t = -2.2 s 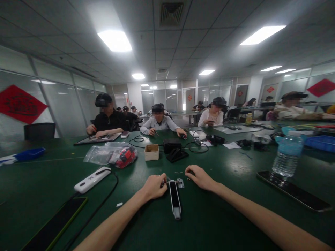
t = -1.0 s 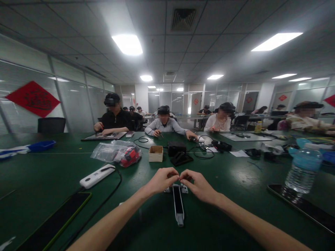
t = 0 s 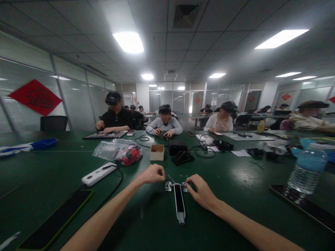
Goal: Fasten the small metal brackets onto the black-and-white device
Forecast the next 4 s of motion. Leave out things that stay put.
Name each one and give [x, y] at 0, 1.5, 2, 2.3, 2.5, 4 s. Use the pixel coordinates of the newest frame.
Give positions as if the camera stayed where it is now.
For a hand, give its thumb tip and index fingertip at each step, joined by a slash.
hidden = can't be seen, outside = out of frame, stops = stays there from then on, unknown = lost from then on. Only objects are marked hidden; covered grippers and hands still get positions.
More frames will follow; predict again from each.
left hand: [162, 179]/[164, 179] [172, 185]/[171, 187] [174, 186]/[172, 187] [171, 178]/[169, 179] [170, 176]/[168, 177] [169, 179]/[170, 179]
right hand: [188, 184]/[186, 184] [188, 189]/[185, 188] [189, 187]/[186, 187] [198, 185]/[195, 185] [199, 191]/[196, 189] [187, 188]/[186, 187]

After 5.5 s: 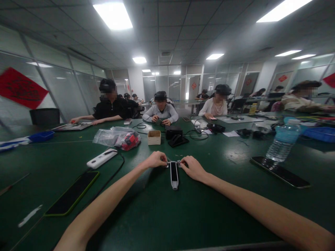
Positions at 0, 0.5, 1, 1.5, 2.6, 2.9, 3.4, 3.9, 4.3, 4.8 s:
black-and-white device: [174, 174] [174, 174] [174, 174] [174, 174] [174, 174] [175, 175] [197, 156] [233, 149] [229, 149] [230, 147]
small metal bracket: [166, 165] [166, 165] [166, 165] [166, 165] [166, 165] [164, 165] [185, 149] [223, 145] stops
left hand: [167, 165]/[167, 163] [167, 164]/[167, 163] [167, 166]/[166, 164] [167, 165]/[167, 163] [163, 158]/[161, 159] stops
right hand: [181, 164]/[181, 165] [181, 164]/[181, 165] [181, 164]/[181, 165] [181, 164]/[181, 165] [181, 163]/[181, 164] [170, 172]/[174, 168] [194, 155]/[195, 150] [232, 148]/[234, 147] [228, 145]/[225, 142] [232, 147]/[226, 143]

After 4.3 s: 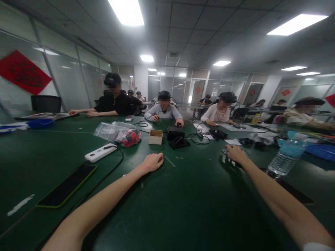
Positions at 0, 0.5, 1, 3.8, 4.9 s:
right hand: [230, 152]/[227, 149] [233, 154]/[228, 150] [234, 155]/[227, 150] [232, 151]/[244, 152] unknown

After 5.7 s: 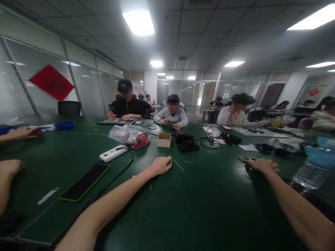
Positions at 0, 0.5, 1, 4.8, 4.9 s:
black-and-white device: hidden [251, 164] hidden hidden [242, 167]

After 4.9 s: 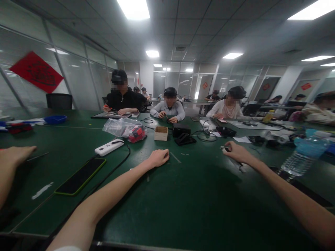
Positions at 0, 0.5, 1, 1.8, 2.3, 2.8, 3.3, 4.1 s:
black-and-white device: [236, 158] [193, 178] [182, 177] stops
left hand: [169, 157]/[168, 156] [175, 162]/[173, 161] [178, 165]/[178, 165] [176, 166]/[175, 166] [177, 166]/[174, 167] stops
right hand: [224, 151]/[226, 147] [182, 165]/[188, 167] [186, 165]/[185, 166] [185, 165]/[185, 167] [185, 166]/[186, 168] [187, 165]/[186, 168] [189, 162]/[188, 163] [235, 146]/[243, 147]

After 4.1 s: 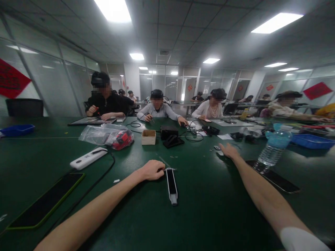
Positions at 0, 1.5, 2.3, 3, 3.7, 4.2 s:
small metal bracket: [217, 148] [217, 148] [217, 148] [193, 171] [193, 168] [192, 179]
right hand: [219, 144]/[227, 144] [204, 157]/[205, 152] [197, 166]/[194, 162] [195, 175]/[191, 171] [197, 167]/[195, 167] [195, 171]/[194, 170]

